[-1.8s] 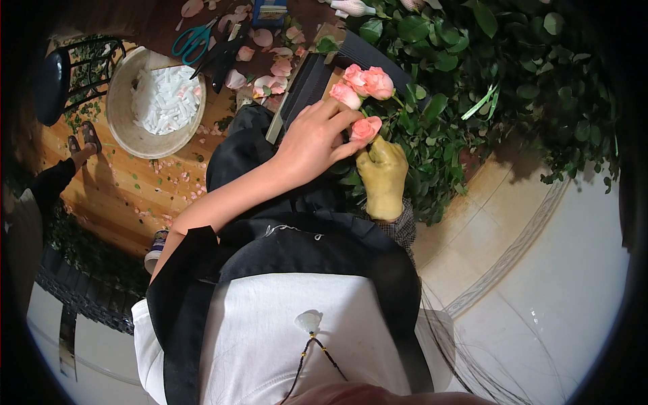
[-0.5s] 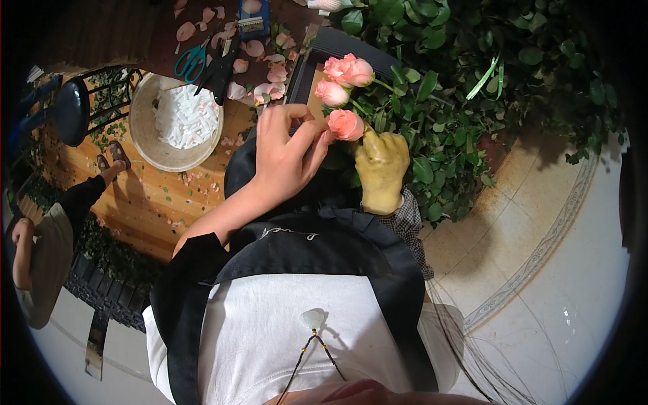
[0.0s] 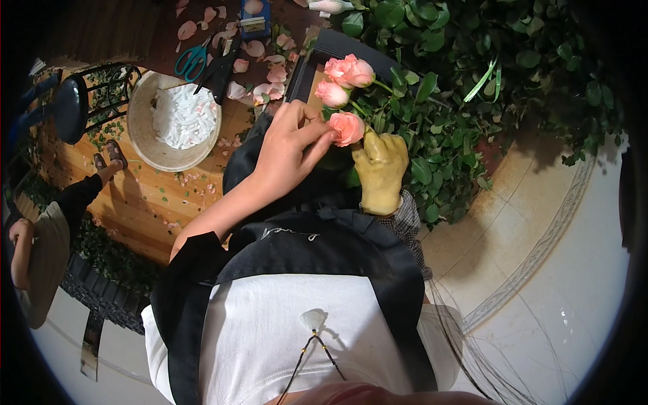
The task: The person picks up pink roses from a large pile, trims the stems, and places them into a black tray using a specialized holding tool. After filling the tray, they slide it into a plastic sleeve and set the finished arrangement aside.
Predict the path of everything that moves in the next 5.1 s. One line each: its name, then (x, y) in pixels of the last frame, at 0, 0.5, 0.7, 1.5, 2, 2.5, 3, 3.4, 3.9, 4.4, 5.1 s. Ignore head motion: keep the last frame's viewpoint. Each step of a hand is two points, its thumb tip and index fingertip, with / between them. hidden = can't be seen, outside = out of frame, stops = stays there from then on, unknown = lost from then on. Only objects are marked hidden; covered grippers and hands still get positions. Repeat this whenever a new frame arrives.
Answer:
pink rose: (346, 129) (346, 127) (345, 127) (348, 130) (347, 129) (343, 128) (330, 113) (327, 117) (323, 113) (323, 117) (323, 122)
left hand: (333, 144)/(333, 136) (330, 136)/(327, 123) (332, 141)/(328, 126) (333, 126)/(327, 122) (335, 132)/(336, 116) (334, 147)/(343, 136) (287, 109)/(284, 102) (301, 100)/(303, 92) (313, 125)/(315, 96) (323, 133)/(323, 113) (327, 83)/(312, 55)
right hand: (361, 146)/(362, 139) (354, 145)/(358, 125) (354, 141)/(359, 120) (352, 138)/(357, 121) (359, 139)/(359, 120) (351, 135)/(356, 124) (346, 128)/(354, 126) (346, 132)/(354, 131) (322, 139)/(343, 119) (336, 104)/(344, 98) (338, 102)/(351, 89)

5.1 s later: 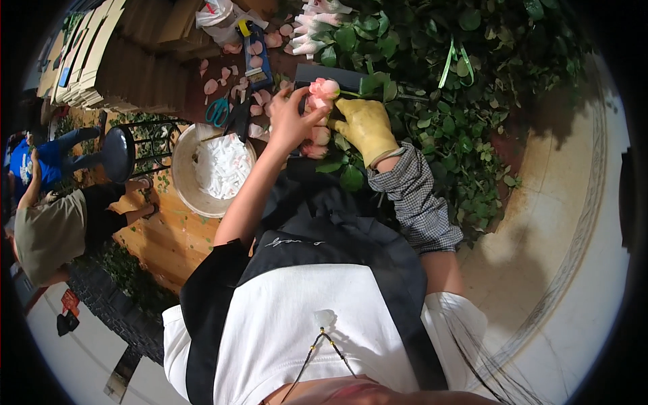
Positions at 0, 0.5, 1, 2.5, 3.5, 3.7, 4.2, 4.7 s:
brown cardboard divider: hidden hidden hidden (197, 5) (323, 117) (318, 117) (321, 115) (325, 112)
left hand: (322, 109)/(306, 90) (329, 114)/(312, 94) (328, 122)/(313, 108) (200, 18)/(191, 7) (326, 133)/(323, 99) (324, 145)/(333, 102) (326, 136)/(336, 101) (325, 126)/(333, 98)
right hand: (334, 123)/(342, 111) (339, 101)/(333, 83) (337, 114)/(331, 95) (334, 146)/(346, 132) (327, 133)/(334, 128) (329, 131)/(335, 125) (374, 165)/(370, 141) (337, 144)/(349, 134)

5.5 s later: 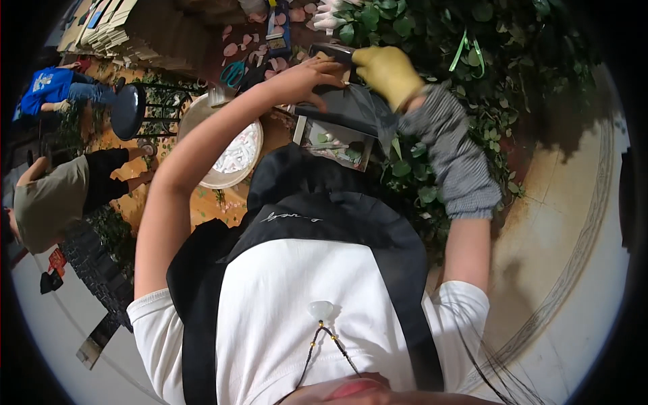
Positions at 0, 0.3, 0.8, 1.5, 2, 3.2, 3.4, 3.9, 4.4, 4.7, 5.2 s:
rose bundle in black wrapper: (348, 96) (341, 85) (363, 92) (356, 92) (348, 93) (353, 90) (351, 91) (343, 89) (348, 91) (351, 94) (353, 85)
black stapler: (254, 74) (254, 74) (254, 74) (254, 74) (254, 72) (307, 104) (290, 110) (294, 124) (288, 119) (296, 80) (291, 68)
left hand: (324, 108)/(345, 82) (332, 95)/(343, 47) (335, 102)/(334, 80) (322, 90)/(312, 93) (280, 80)/(274, 75) (291, 122)/(291, 105) (289, 134)/(288, 112) (274, 126)/(287, 110) (273, 113)/(291, 100) (297, 90)/(302, 98) (294, 85)/(292, 84)
right hand: (362, 68)/(361, 57) (358, 85)/(358, 86) (419, 118)/(420, 90) (349, 104)/(337, 80) (346, 116)/(339, 83) (344, 117)/(338, 85) (346, 116)/(338, 84) (348, 115)/(340, 82) (349, 120)/(343, 86) (348, 121)/(341, 89) (338, 114)/(345, 83)

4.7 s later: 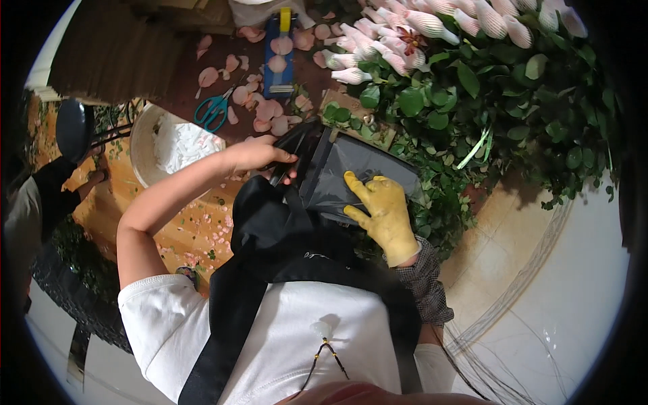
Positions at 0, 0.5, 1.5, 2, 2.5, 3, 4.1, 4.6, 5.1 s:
rose bundle in black wrapper: (357, 179) (369, 187) (360, 175) (366, 178) (357, 178) stops
black stapler: (293, 145) (290, 130) (395, 206) (390, 203) (424, 246) (266, 210) (188, 95) stops
left hand: (292, 155)/(294, 160) (290, 153)/(284, 143) (353, 180)/(359, 175) (364, 185)/(376, 172) (299, 186)/(288, 162) (267, 203)/(246, 178) (213, 120)/(200, 102) (227, 134)/(225, 119) (329, 182)/(340, 161)
right hand: (351, 209)/(349, 176) (350, 218)/(361, 184) (378, 229)/(376, 215) (379, 212)/(383, 198) (414, 253)/(397, 231) (295, 245)/(289, 209) (258, 114)/(255, 129) (345, 164)/(356, 196) (351, 196)/(370, 217)

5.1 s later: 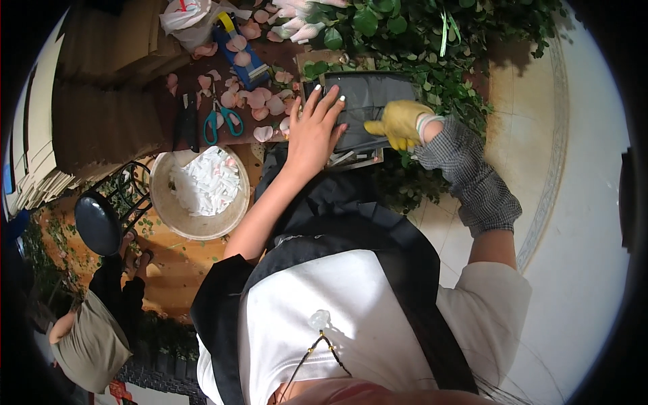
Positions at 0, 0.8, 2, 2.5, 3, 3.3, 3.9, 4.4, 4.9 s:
rose bundle in black wrapper: (364, 111) (364, 111) (375, 109) (352, 105) (349, 107) (358, 106) (467, 120) (526, 179) (515, 171)
left hand: (342, 126)/(340, 103) (235, 97)/(248, 96) (392, 135)/(410, 112) (387, 99)/(391, 86) (334, 105)/(329, 80) (303, 136)/(297, 128) (427, 157)/(420, 104) (478, 200)/(484, 129) (456, 187)/(461, 116)
right hand: (368, 129)/(396, 140) (261, 79)/(259, 95) (439, 119)/(428, 128) (393, 144)/(383, 146) (372, 140)/(370, 135) (398, 134)/(389, 126) (465, 142)/(454, 127) (492, 167)/(482, 148) (488, 159)/(478, 139)

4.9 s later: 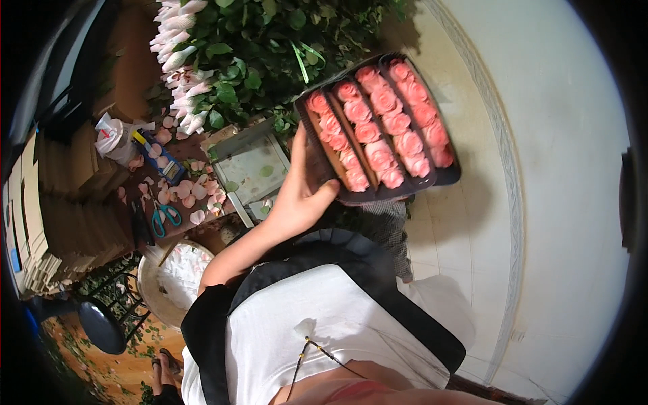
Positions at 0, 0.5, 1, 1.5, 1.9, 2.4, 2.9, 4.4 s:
rose bundle in black wrapper: (379, 129) (357, 159) (289, 203) (235, 335) (249, 350) (230, 361) (239, 359) (239, 359)
left hand: (333, 184)/(304, 121) (254, 189)/(250, 165) (329, 268)/(269, 297) (271, 371)/(247, 353) (272, 372)/(261, 357) (246, 372)/(245, 363) (260, 338)/(258, 334) (461, 249)/(475, 222)
right hand: (377, 141)/(364, 132) (320, 173)/(309, 166) (259, 219)/(250, 213) (250, 344)/(249, 334) (232, 365)/(234, 358) (207, 308)/(206, 305) (265, 272)/(261, 262) (269, 178)/(261, 157)

